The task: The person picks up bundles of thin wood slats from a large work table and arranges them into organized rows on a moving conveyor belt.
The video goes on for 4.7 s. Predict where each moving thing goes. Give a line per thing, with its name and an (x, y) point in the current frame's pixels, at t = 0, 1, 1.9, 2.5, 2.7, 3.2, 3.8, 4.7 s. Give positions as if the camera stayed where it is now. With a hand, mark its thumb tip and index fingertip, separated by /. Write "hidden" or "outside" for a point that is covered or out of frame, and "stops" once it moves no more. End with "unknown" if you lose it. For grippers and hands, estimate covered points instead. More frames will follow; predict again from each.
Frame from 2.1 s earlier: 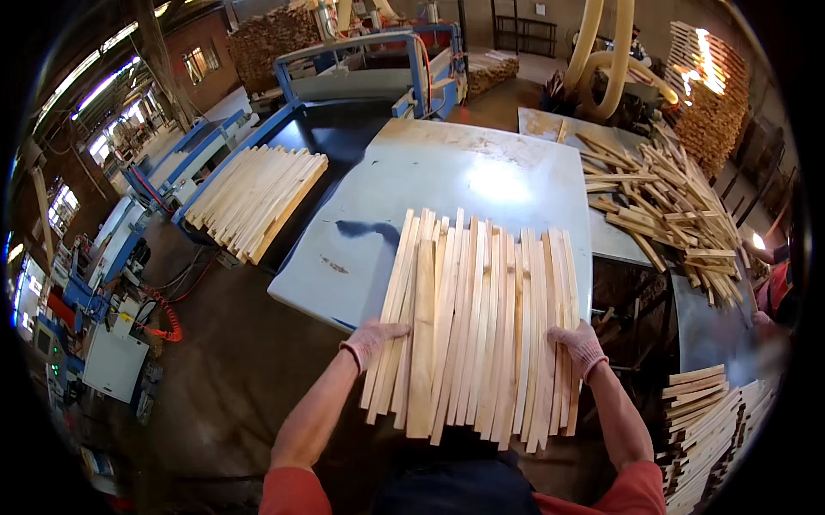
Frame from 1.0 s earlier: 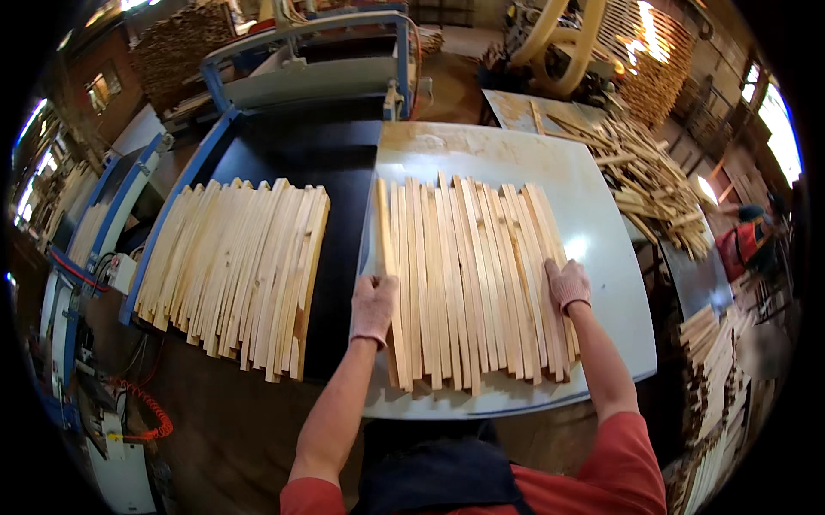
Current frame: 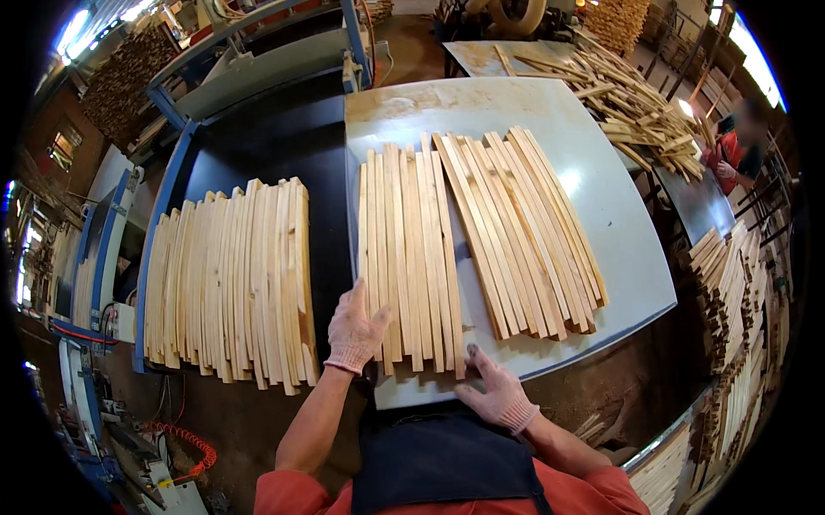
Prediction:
small bunch of wood slats: (410, 257) (251, 303) (189, 296) (91, 274) stops
left hand: (389, 310)/(360, 279) (357, 318)/(347, 292) (215, 344)/(201, 330) (130, 325)/(112, 324) (134, 328)/(115, 322) (149, 352)/(145, 343) (247, 415)/(263, 411) (307, 420)/(325, 416)
right hand: (458, 386)/(475, 344) (365, 255)/(390, 223) (350, 262)/(360, 239) (399, 253)/(407, 224) (405, 245)/(412, 216) (396, 239)/(409, 212) (391, 238)/(404, 211) (423, 228)/(438, 197)

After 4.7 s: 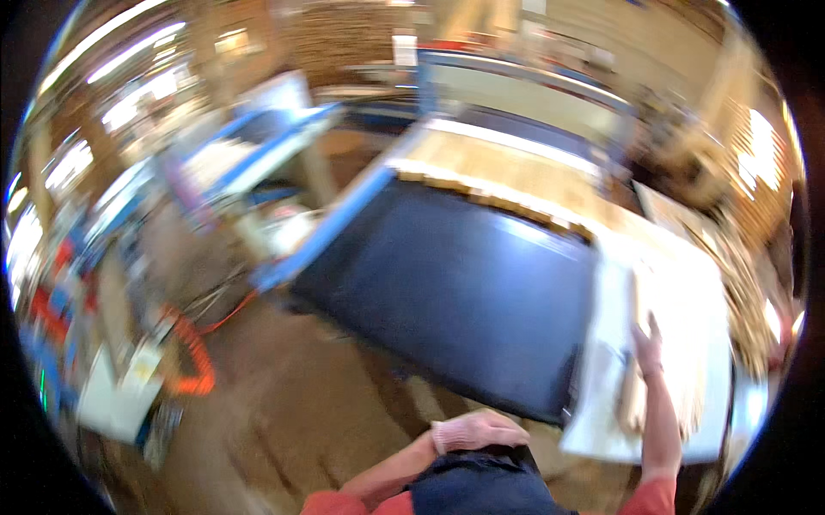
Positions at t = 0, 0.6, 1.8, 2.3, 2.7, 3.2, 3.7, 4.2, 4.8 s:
bundle of wood slats: (668, 354) (647, 360) (517, 308) (390, 253) (430, 257) stops
left hand: (517, 436)/(523, 438) (599, 405)/(595, 388) (471, 322)/(459, 287) (367, 263)/(349, 240) (411, 255)/(401, 233) (611, 489)/(608, 489) (641, 513)/(632, 514) unknown
right hand: (632, 327)/(645, 310) (699, 374)/(709, 373) (569, 328)/(579, 342) (427, 277)/(441, 281) (440, 379)/(447, 376) outside outside outside unknown

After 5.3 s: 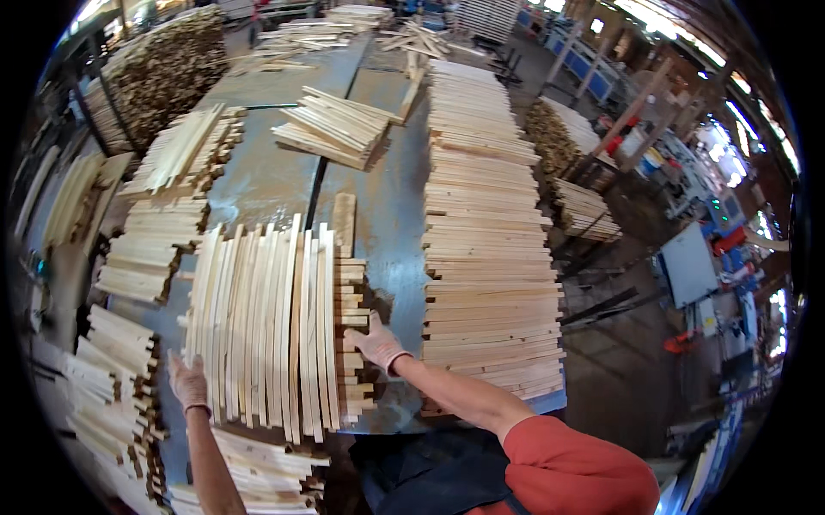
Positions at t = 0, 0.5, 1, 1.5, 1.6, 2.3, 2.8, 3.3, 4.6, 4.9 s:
bundle of wood slats: (264, 324) (284, 323) (291, 326) (299, 325) (302, 329) (278, 435) outside outside outside (665, 510)
left hand: (196, 356)/(174, 348) (214, 359)/(210, 366) (246, 373)/(222, 362) (255, 377)/(252, 363) (257, 382)/(253, 365) outside outside outside (677, 503)/(685, 497) (684, 494)/(691, 489)
right hand: (348, 333)/(381, 312) (345, 332)/(380, 326) (360, 325)/(373, 338) (364, 321)/(372, 330) (366, 324)/(375, 332) (377, 380)/(362, 370) outside outside outside (667, 514)/outside

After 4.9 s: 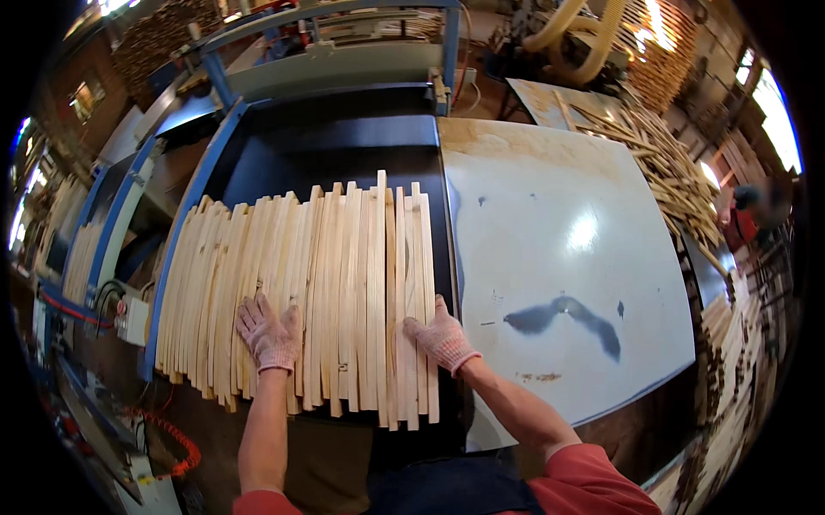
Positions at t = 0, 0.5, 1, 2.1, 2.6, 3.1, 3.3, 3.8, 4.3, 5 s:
single wood slat: hidden hidden hidden (387, 318) (411, 302) (393, 306) (392, 302) (455, 303) (428, 310) hidden
left hand: (292, 310)/(257, 296) (312, 310)/(284, 288) (377, 419)/(371, 412) (403, 431)/(392, 419) (410, 433)/(398, 399) (411, 435)/(393, 404) (405, 446)/(383, 411) (443, 462)/(448, 439) (447, 481)/(456, 462) (612, 480)/(610, 475)
right hand: (407, 321)/(442, 299) (417, 329)/(438, 326) (494, 443)/(487, 422) (396, 397)/(393, 357) (389, 208)/(395, 186) (377, 159)/(390, 139) (402, 146)/(393, 151) (446, 284)/(451, 284) (435, 333)/(449, 313) (615, 477)/(606, 468)

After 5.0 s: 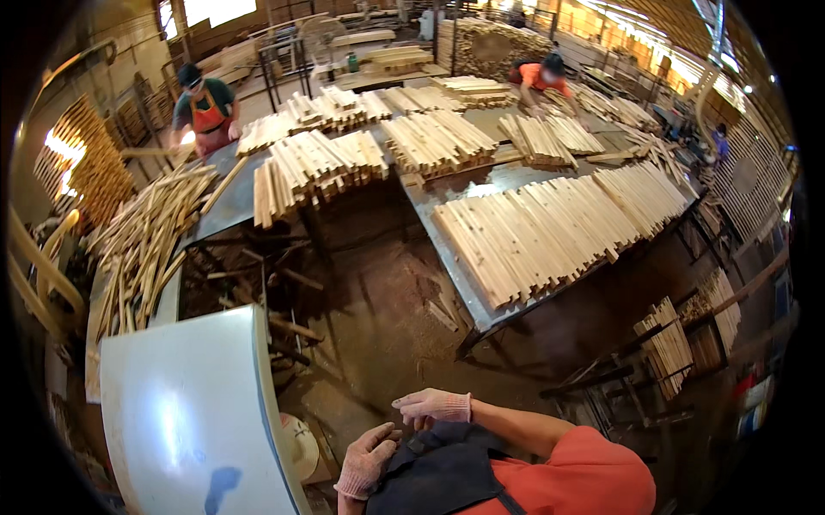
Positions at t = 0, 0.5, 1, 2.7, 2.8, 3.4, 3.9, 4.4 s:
bundle of wood slats: (436, 135) (436, 135) (436, 135) (428, 147) (427, 145) (426, 146) (401, 124) (314, 138)
left hand: (390, 444)/(391, 429) (352, 322)/(357, 320) (357, 213)/(360, 217) (400, 168)/(395, 170) (403, 158)/(400, 163) (399, 156)/(397, 161) (375, 133)/(372, 137) (306, 173)/(294, 177)
right hand: (400, 410)/(393, 411) (384, 312)/(378, 316) (415, 216)/(417, 218) (469, 145)/(475, 156) (469, 149)/(473, 156) (467, 146)/(470, 153) (452, 127)/(453, 131) (365, 111)/(360, 115)

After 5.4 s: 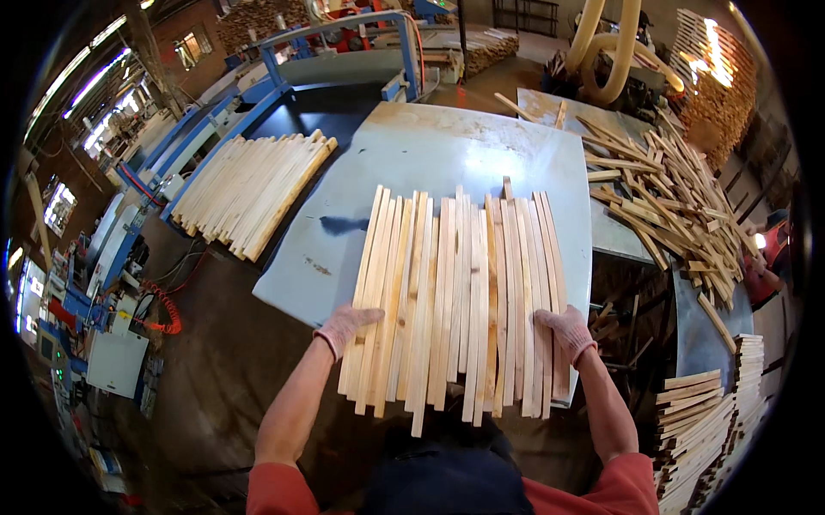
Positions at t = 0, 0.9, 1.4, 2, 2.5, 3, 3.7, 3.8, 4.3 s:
bundle of wood slats: (458, 303) (437, 234) (454, 235) stops
few wood slats: hidden hidden (319, 205) (298, 191) stops
single wood slat: hidden hidden hidden (307, 195) (351, 188) (351, 211) stops
left hand: (385, 315)/(383, 306) (345, 313)/(349, 268) (309, 315)/(316, 285) (216, 264)/(226, 251) (193, 221)/(198, 219) (170, 203)/(158, 195) (170, 222)/(172, 220) (175, 248)/(178, 248) (221, 317)/(223, 323)
right hand: (541, 315)/(545, 316) (478, 255)/(506, 229) (335, 234)/(366, 217) (306, 208)/(330, 191) (360, 228)/(374, 204) (341, 213)/(358, 196) (336, 196)/(359, 188) (330, 193)/(352, 184) (327, 202)/(348, 193)

